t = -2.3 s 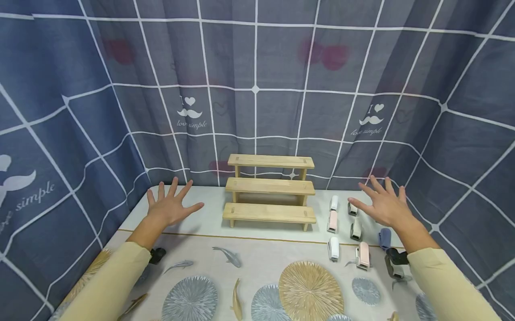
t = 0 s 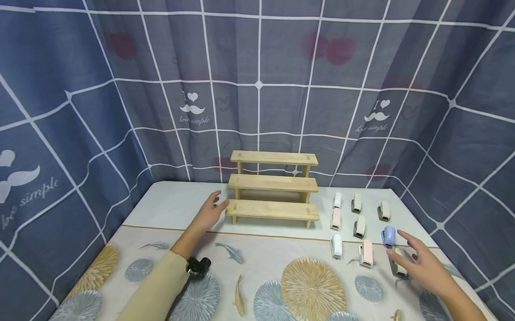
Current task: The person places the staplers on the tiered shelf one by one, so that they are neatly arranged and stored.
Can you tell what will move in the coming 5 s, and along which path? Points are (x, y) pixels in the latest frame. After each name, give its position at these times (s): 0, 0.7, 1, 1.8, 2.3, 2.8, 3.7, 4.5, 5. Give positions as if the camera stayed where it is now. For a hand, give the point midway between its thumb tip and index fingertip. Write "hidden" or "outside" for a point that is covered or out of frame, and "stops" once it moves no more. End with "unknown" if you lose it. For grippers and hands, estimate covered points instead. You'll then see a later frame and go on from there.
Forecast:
pale green mini stapler: (398, 264) (399, 260) (398, 261) (398, 261) (398, 261) (397, 257) (351, 236) (305, 214) (284, 199)
left hand: (221, 196) (227, 202) stops
right hand: (396, 242) (396, 259) (398, 262) (397, 263) (398, 265) (396, 258) (351, 237) (303, 215) (281, 199)

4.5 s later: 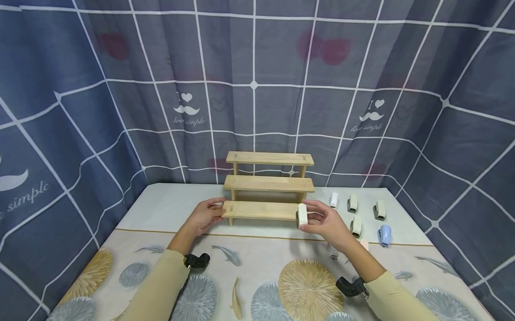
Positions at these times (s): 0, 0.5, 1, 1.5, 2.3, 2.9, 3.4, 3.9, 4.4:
pale green mini stapler: (302, 215) (281, 199) (266, 184) (254, 169) (245, 150) stops
right hand: (300, 216) (278, 200) (263, 185) (250, 170) (241, 150) (242, 149) (242, 150) stops

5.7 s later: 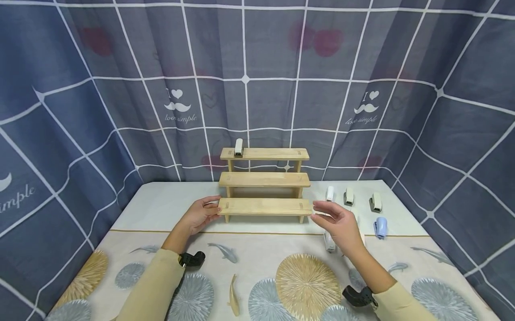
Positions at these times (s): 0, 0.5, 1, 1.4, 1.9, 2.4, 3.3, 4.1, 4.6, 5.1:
pink mini stapler: (359, 246) (359, 246) (359, 246) (359, 245) (359, 245) (359, 245) (358, 245) (349, 229) (324, 218) (300, 206)
right hand: (313, 211) (344, 227) (359, 234) (360, 241) (362, 246) (362, 247) (360, 248) (349, 233) (325, 220) (300, 207)

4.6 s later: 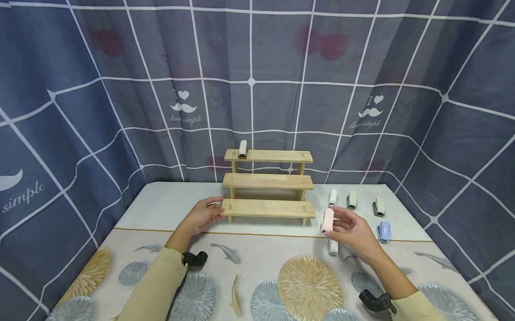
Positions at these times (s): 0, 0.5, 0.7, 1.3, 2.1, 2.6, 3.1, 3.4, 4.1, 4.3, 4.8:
pink mini stapler: (327, 220) (304, 208) (298, 201) (282, 182) (269, 156) (268, 149) stops
right hand: (328, 223) (304, 209) (297, 202) (280, 182) (266, 156) (266, 148) (267, 148) (267, 148) (268, 148) (268, 149) (280, 154)

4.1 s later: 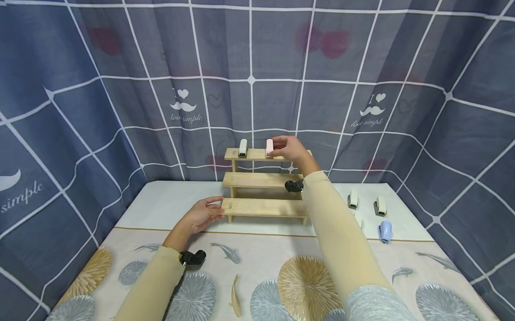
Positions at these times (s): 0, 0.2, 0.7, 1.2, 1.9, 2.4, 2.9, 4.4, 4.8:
white mini stapler: (332, 246) (332, 246) (332, 246) (332, 246) (332, 246) (332, 246) (332, 243) (332, 242) (325, 234)
right hand: (268, 147) (268, 148) (280, 153) (310, 182) (356, 216) (344, 233) (336, 244) (331, 246) (325, 236)

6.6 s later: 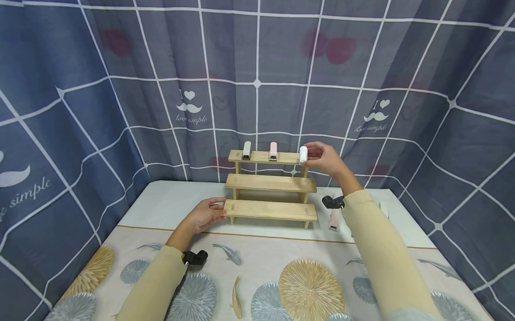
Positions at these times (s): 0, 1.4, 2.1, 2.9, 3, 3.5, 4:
right hand: (302, 156) (301, 154) (315, 159) (366, 209) (371, 213) (384, 224) (387, 233)

